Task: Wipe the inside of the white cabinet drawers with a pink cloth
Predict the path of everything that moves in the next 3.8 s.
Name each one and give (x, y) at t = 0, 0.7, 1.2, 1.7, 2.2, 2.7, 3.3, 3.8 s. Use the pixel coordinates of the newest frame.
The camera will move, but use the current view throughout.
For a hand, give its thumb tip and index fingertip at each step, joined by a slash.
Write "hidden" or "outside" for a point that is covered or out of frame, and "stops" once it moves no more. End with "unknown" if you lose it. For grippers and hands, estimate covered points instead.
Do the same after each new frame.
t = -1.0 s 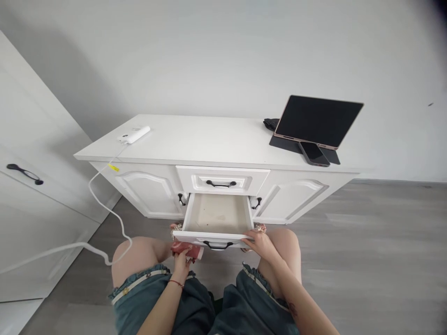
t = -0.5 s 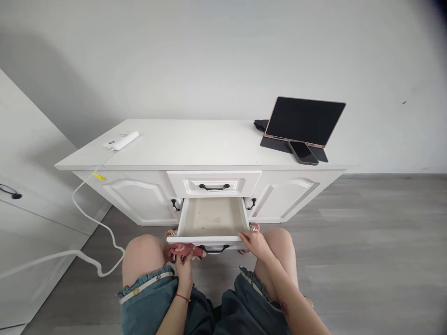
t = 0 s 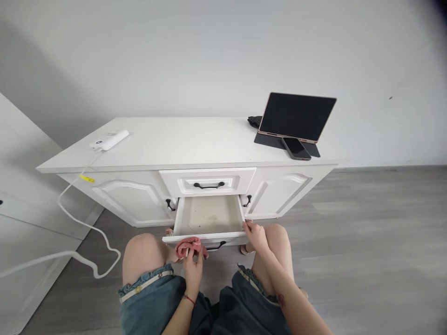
pink patterned cloth: (191, 248) (232, 241) (241, 241) (230, 243) (199, 245) (180, 245) (179, 235) (169, 237)
white drawer with black handle: (209, 233) (210, 232) (211, 229) (210, 229) (209, 229) (210, 230) (211, 226) (210, 218)
left hand: (202, 251)/(198, 248) (241, 250)/(241, 244) (247, 241)/(245, 240) (232, 244)/(228, 242) (203, 245)/(198, 244) (183, 243)/(178, 243) (176, 237)/(173, 233) (158, 236)/(157, 232)
right hand: (244, 222)/(243, 230) (249, 217)/(245, 223) (251, 218)/(247, 225) (250, 219)/(246, 224) (249, 218)/(245, 223) (248, 218)/(244, 223) (224, 232)/(221, 229) (224, 219)/(225, 217)

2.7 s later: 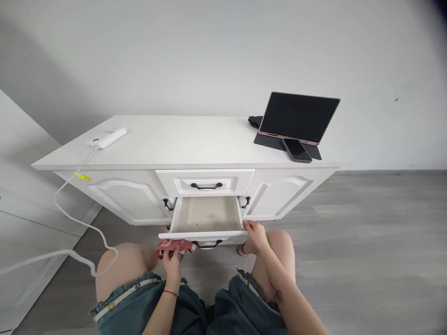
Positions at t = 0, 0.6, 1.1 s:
pink patterned cloth: (175, 247) (174, 236) (164, 238)
white drawer with black handle: (206, 232) (208, 228) (206, 219)
left hand: (179, 244)/(174, 244) (171, 239)/(168, 234) (152, 237)/(152, 233)
right hand: (245, 221)/(242, 226) (221, 234)/(218, 232) (221, 221)/(222, 219)

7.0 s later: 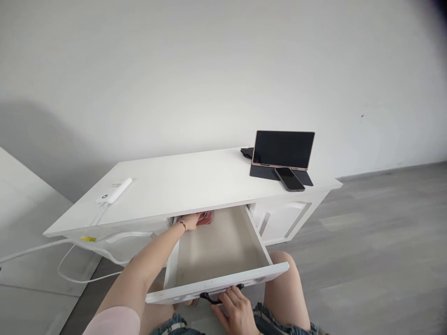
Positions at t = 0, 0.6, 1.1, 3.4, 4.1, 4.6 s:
pink patterned cloth: hidden (219, 241) (236, 260) (202, 269) (209, 254) (156, 248)
right hand: (216, 303)/(220, 307) (217, 303)/(220, 307) (217, 303)/(220, 307) (217, 303)/(219, 307) (218, 304)/(219, 307) (237, 313)/(228, 302)

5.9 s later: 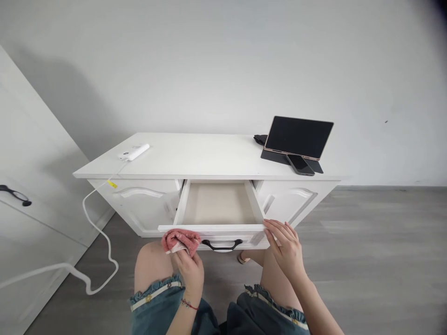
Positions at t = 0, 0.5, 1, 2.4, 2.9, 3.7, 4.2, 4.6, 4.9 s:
pink patterned cloth: (181, 240) (226, 234) (269, 242) (181, 242) (231, 241) (188, 237) (185, 242) (202, 247) (211, 246)
white drawer with black handle: (220, 221) (220, 223) (218, 222) (220, 222) (220, 223) (221, 222) (222, 224) (222, 217) (221, 212)
left hand: (191, 250)/(176, 238) (225, 248)/(227, 232) (269, 256)/(278, 243) (175, 253)/(185, 240) (220, 253)/(236, 239) (185, 247)/(191, 229) (189, 251)/(181, 237) (196, 260)/(198, 240) (205, 259)/(207, 240)
right hand: (268, 233)/(262, 224) (282, 226)/(275, 221) (293, 223)/(276, 222) (288, 225)/(276, 224) (288, 225)/(276, 224) (286, 226)/(276, 225) (239, 252)/(234, 240) (224, 242)/(216, 234) (222, 230)/(215, 226)

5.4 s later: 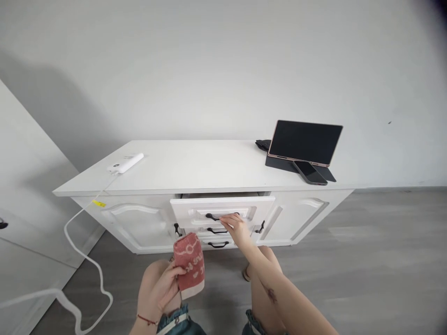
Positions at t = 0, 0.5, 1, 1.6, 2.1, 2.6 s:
pink patterned cloth: (189, 264) (199, 258) (193, 260) (193, 259) (179, 265) (173, 267)
white drawer with black handle: (218, 230) (218, 230) (218, 229) (219, 229) (221, 240) (223, 263)
left hand: (189, 271)/(190, 262) (199, 257)/(197, 252) (191, 253)/(191, 246) (191, 253)/(191, 247) (181, 256)/(184, 252) (173, 261)/(175, 254)
right hand: (223, 222)/(218, 220) (222, 211)/(218, 210) (225, 238)/(220, 231) (221, 241)/(218, 231) (225, 260)/(219, 257) (226, 286)/(222, 288)

